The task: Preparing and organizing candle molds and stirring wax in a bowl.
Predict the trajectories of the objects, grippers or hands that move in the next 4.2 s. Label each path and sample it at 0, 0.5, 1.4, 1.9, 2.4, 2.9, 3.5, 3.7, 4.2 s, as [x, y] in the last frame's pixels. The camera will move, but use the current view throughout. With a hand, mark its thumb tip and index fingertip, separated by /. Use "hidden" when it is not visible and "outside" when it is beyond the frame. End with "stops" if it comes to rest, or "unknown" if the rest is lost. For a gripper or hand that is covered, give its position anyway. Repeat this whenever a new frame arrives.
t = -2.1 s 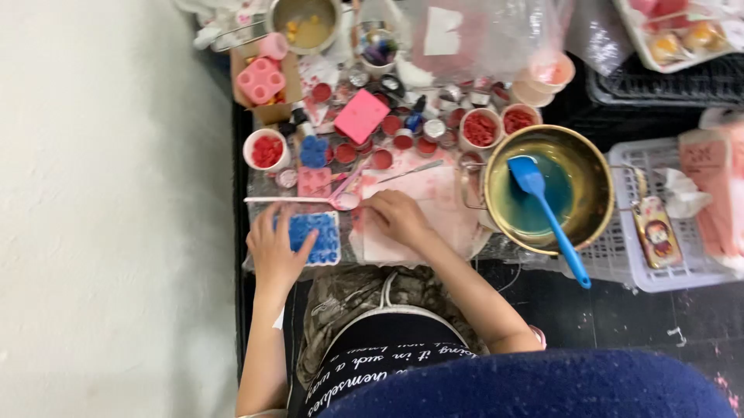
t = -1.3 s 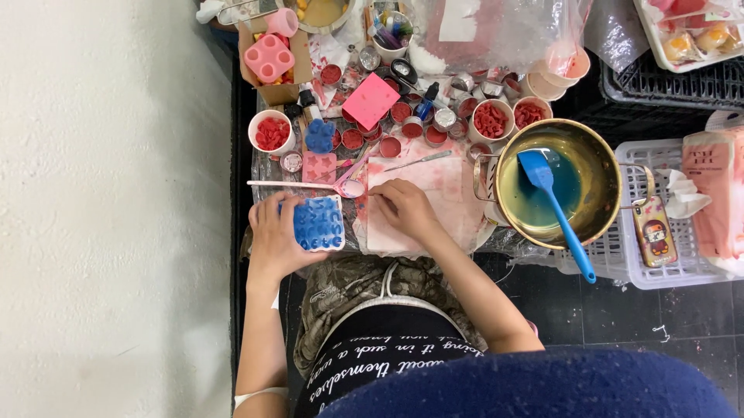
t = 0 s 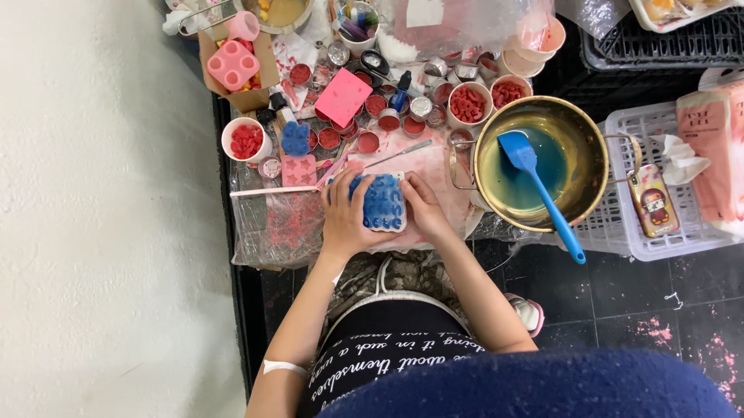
left hand: [400, 228]/[370, 178] [399, 229]/[373, 178] [397, 224]/[369, 182] [404, 250]/[377, 177] [400, 213]/[396, 181] [399, 208]/[396, 188] [403, 214]/[399, 186] [398, 211]/[388, 189] [386, 201]/[374, 187]
right hand: [403, 183]/[398, 185] [407, 186]/[399, 184] [399, 202]/[386, 191] [406, 197]/[394, 192] [410, 191]/[399, 183] [410, 191]/[399, 187] [411, 195]/[399, 182] [408, 203]/[399, 186] [397, 200]/[395, 179]

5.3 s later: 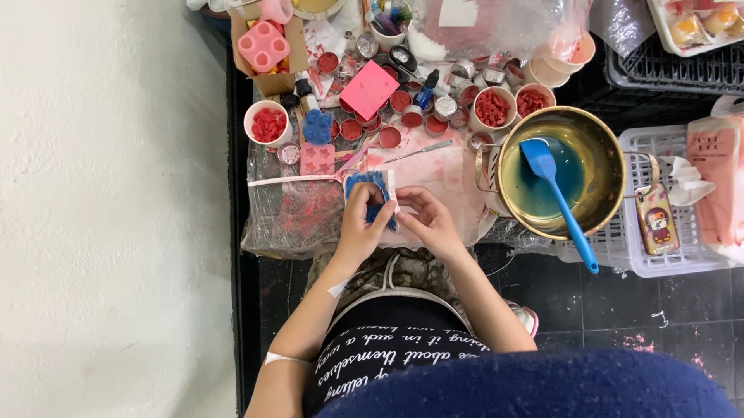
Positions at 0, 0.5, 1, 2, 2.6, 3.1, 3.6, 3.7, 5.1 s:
pale pink silicone alphabet mold: [377, 197] [379, 198] [379, 196] [377, 196] [378, 198] [389, 202] [391, 203] [391, 203] [370, 206]
blue wax slab with letters: [370, 197] [372, 198] [370, 196] [366, 194] [366, 196] [367, 200] [368, 204] [368, 204] [353, 215]
left hand: [393, 203]/[379, 201] [393, 208]/[384, 205] [405, 230]/[384, 201] [389, 220]/[381, 204] [391, 216]/[382, 207] [384, 210]/[375, 205] [390, 212]/[375, 205] [389, 214]/[376, 206] [362, 205]/[357, 199]
right hand: [399, 217]/[398, 194] [402, 213]/[396, 198] [401, 212]/[399, 195] [400, 221]/[395, 196] [394, 215]/[396, 207] [406, 207]/[403, 187] [402, 207]/[398, 195] [403, 205]/[396, 193] [375, 193]/[363, 193]

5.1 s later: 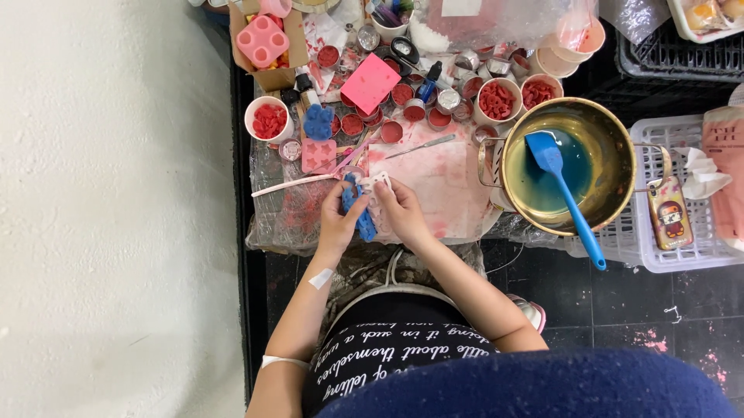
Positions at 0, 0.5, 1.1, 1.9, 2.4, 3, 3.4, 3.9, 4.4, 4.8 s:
pale pink silicone alphabet mold: [374, 200] [375, 204] [367, 203] [369, 197] [360, 199] [358, 199] [362, 198] [367, 201] [417, 177] [430, 182]
blue wax slab with letters: [357, 209] [358, 209] [345, 211] [339, 203] [328, 202] [320, 201] [320, 199] [325, 206] [371, 179] [387, 180]
left hand: [366, 198]/[362, 192] [352, 194]/[355, 198] [348, 203]/[345, 194] [334, 197]/[335, 184] [318, 194]/[324, 177] [308, 190]/[317, 174] [305, 189]/[317, 172] [319, 194]/[322, 182] [333, 171]/[352, 172] [320, 156]/[343, 151]
right hand: [380, 186]/[368, 186] [386, 186]/[376, 183] [366, 187]/[357, 186] [370, 186]/[366, 183] [357, 193]/[352, 188] [351, 217]/[346, 204] [360, 214]/[355, 205] [368, 219]/[361, 204] [414, 198]/[417, 177] [427, 197]/[427, 182]

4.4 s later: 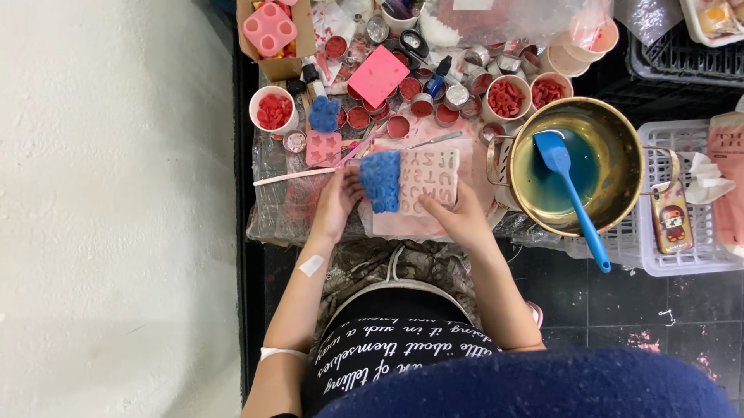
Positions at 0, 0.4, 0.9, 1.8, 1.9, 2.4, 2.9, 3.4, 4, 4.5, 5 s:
pale pink silicone alphabet mold: [427, 180] [439, 185] [432, 172] [409, 180] [404, 188] [399, 176] [393, 176] [393, 176] [394, 174] [389, 171] [395, 166]
blue wax slab with letters: [380, 180] [395, 181] [397, 178] [385, 206] [388, 206] [381, 212] [374, 220] stops
left hand: [340, 170]/[360, 171] [329, 155]/[352, 150] [586, 165]/[592, 155] [374, 193]/[362, 195] [375, 196]/[361, 202] [370, 198]/[376, 198] [366, 204]/[370, 204] [362, 208]/[367, 206] stops
right hand: [423, 200]/[426, 179] [436, 199]/[436, 185] [441, 209]/[443, 192] [413, 200]/[417, 185] [411, 199]/[415, 183] [403, 196]/[399, 193] [399, 195]/[400, 196] [397, 192]/[403, 186] [400, 186]/[407, 180] [398, 185]/[413, 189] [405, 178]/[422, 185]

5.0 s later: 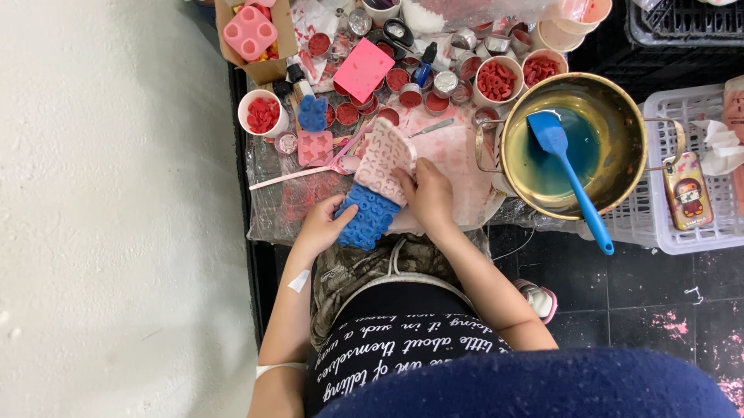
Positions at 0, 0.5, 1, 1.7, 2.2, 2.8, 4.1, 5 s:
pale pink silicone alphabet mold: [385, 160] [399, 149] [402, 152] [406, 161] [406, 160] [402, 162] [366, 230] [312, 227]
blue wax slab with letters: [366, 217] [370, 210] [370, 212] [341, 201] [337, 170] [327, 79] [354, 88] [354, 88]
left hand: [356, 209]/[357, 205] [355, 209]/[356, 205] [360, 211]/[350, 209] [323, 206]/[323, 181] [329, 188]/[312, 147] [308, 60]/[317, 50] [329, 219]/[332, 196] [288, 216]/[293, 199]
right hand: [396, 172]/[414, 177] [402, 169]/[411, 170] [395, 177]/[411, 163] [401, 176]/[415, 162] [400, 176]/[415, 162] [399, 178]/[412, 163] [380, 233]/[378, 226] [375, 190]/[371, 182]

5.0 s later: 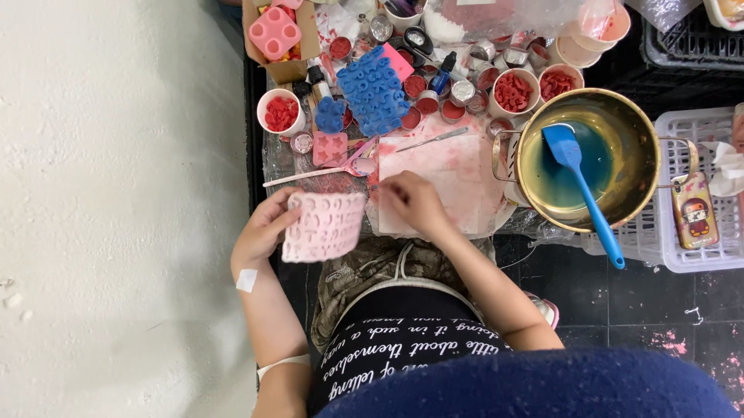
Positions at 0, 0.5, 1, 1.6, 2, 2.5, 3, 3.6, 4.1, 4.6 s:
pale pink silicone alphabet mold: [323, 225] [333, 210] stops
left hand: [301, 213]/[307, 196] [303, 194]/[291, 182] [395, 174]/[396, 160] [407, 161]/[404, 156] [374, 158]/[369, 154] [505, 134]/[497, 129] [531, 160]/[539, 154] [395, 162]/[397, 152] [391, 169]/[392, 158] [401, 164]/[397, 156]
right hand: [387, 192]/[384, 184] [400, 195]/[400, 186] [426, 201]/[431, 194] [492, 190]/[497, 192] [403, 190]/[402, 184] [444, 201]/[447, 192] [588, 171]/[602, 173] [479, 205]/[481, 204] [412, 227]/[406, 213] [407, 225]/[404, 212]

